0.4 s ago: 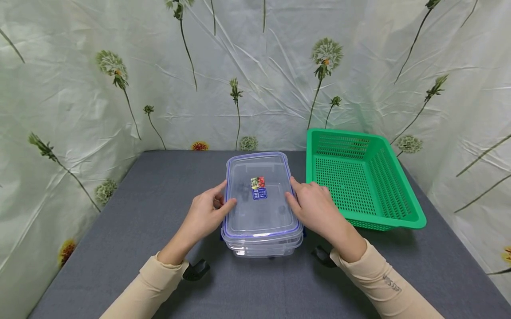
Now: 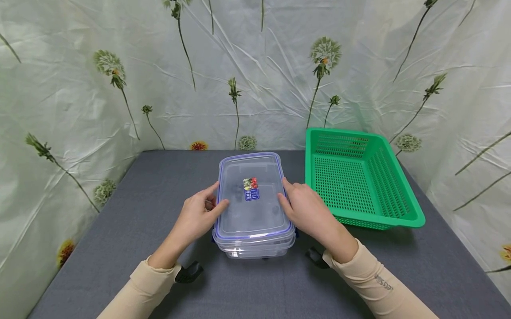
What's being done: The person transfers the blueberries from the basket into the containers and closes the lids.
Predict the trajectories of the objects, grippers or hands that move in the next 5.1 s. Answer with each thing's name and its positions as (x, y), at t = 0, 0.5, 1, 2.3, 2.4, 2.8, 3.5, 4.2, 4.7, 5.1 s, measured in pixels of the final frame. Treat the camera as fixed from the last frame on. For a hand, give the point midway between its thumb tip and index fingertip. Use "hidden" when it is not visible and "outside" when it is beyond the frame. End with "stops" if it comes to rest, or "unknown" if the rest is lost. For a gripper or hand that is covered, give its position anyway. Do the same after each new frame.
clear plastic lid with blue trim and label: (252, 195) (253, 200) (253, 200) (254, 201) (255, 202) (255, 203) (245, 202) stops
left hand: (221, 192) (221, 196) (222, 197) (222, 197) (222, 198) (222, 199) (213, 198) (211, 200) (213, 200) (206, 205)
right hand: (279, 188) (280, 194) (281, 195) (282, 199) (282, 200) (283, 201) (273, 202) (276, 202) (275, 203) (276, 207)

